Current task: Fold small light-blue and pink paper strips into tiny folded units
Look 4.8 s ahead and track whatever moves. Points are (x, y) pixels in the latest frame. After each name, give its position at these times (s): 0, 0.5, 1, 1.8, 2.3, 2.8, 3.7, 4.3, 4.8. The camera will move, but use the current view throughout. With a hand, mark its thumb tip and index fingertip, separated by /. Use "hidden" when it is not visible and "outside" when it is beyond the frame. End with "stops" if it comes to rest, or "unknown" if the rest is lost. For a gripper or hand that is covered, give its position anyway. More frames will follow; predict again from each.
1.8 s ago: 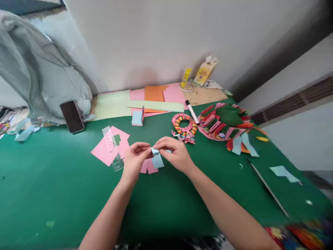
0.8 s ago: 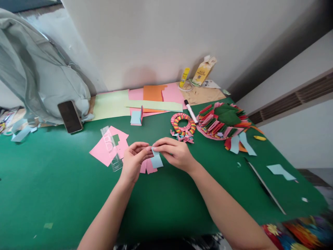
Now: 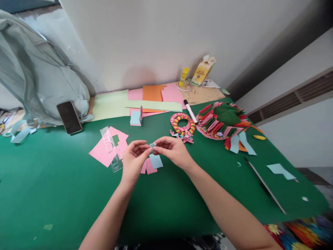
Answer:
right hand: (153, 149)/(154, 145) (155, 149)/(158, 147) (155, 148)/(154, 146) (154, 148)/(156, 149) (155, 147)/(156, 149) (154, 149)/(156, 149) (155, 150)/(159, 152) (155, 147)/(156, 152) (157, 147)/(160, 155)

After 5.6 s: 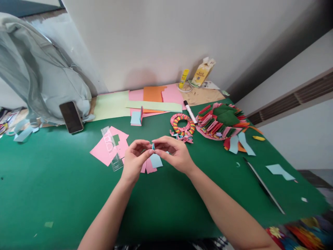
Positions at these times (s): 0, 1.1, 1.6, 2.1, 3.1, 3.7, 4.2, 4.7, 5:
left hand: (154, 150)/(148, 144) (149, 146)/(149, 146) stops
right hand: (155, 151)/(153, 144) (156, 146)/(155, 147) (158, 145)/(155, 146) (158, 146)/(156, 146) (155, 146)/(155, 145) stops

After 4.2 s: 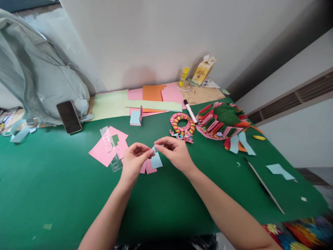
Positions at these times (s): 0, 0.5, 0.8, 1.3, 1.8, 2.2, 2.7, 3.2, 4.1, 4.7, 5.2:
small light-blue paper strip: (153, 149) (153, 149) (154, 151) (154, 149) (152, 148) (150, 150) (147, 150) (146, 150) (151, 151) (148, 150) (149, 148)
left hand: (156, 150)/(148, 149) (156, 150)/(149, 150) (155, 149)/(150, 148) (153, 150)/(148, 148) (150, 146)/(145, 143) (149, 146)/(142, 142) (148, 145)/(140, 141) (148, 145)/(140, 141) (151, 147)/(141, 140) (147, 145)/(141, 142) (152, 149)/(146, 143)
right hand: (156, 146)/(154, 145) (154, 147)/(154, 146) (154, 147)/(153, 145) (155, 145)/(155, 141) (154, 147)/(153, 145) (156, 147)/(152, 148) (155, 150)/(149, 151) (154, 152)/(147, 151) (152, 148)/(158, 156) (155, 149)/(150, 152) (155, 147)/(153, 147)

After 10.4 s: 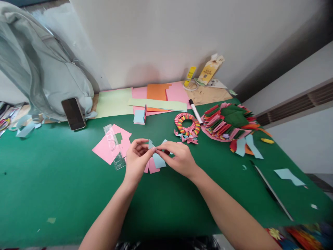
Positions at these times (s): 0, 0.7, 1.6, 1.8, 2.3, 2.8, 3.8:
left hand: (157, 147)/(147, 142) (156, 147)/(144, 139) (155, 146)/(153, 145) (154, 147)/(151, 145) (157, 148)/(153, 146) (155, 148)/(151, 145) (153, 144)/(147, 142)
right hand: (157, 149)/(156, 152) (159, 149)/(156, 153) (161, 149)/(162, 154) (160, 149)/(161, 153) (160, 146)/(158, 149) (159, 148)/(156, 150) (159, 145)/(156, 145)

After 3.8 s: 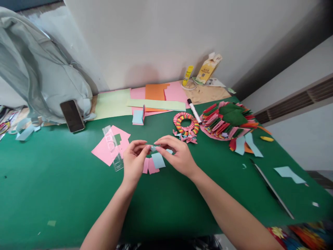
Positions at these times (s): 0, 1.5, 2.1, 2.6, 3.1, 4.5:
left hand: (151, 145)/(146, 143) (154, 147)/(146, 142) (154, 148)/(148, 145) (154, 148)/(148, 144) (155, 148)/(148, 143) (150, 145)/(141, 139)
right hand: (157, 146)/(155, 146) (155, 150)/(155, 150) (156, 151)/(158, 152) (157, 150)/(157, 152) (155, 148)/(158, 151) (155, 149)/(154, 151)

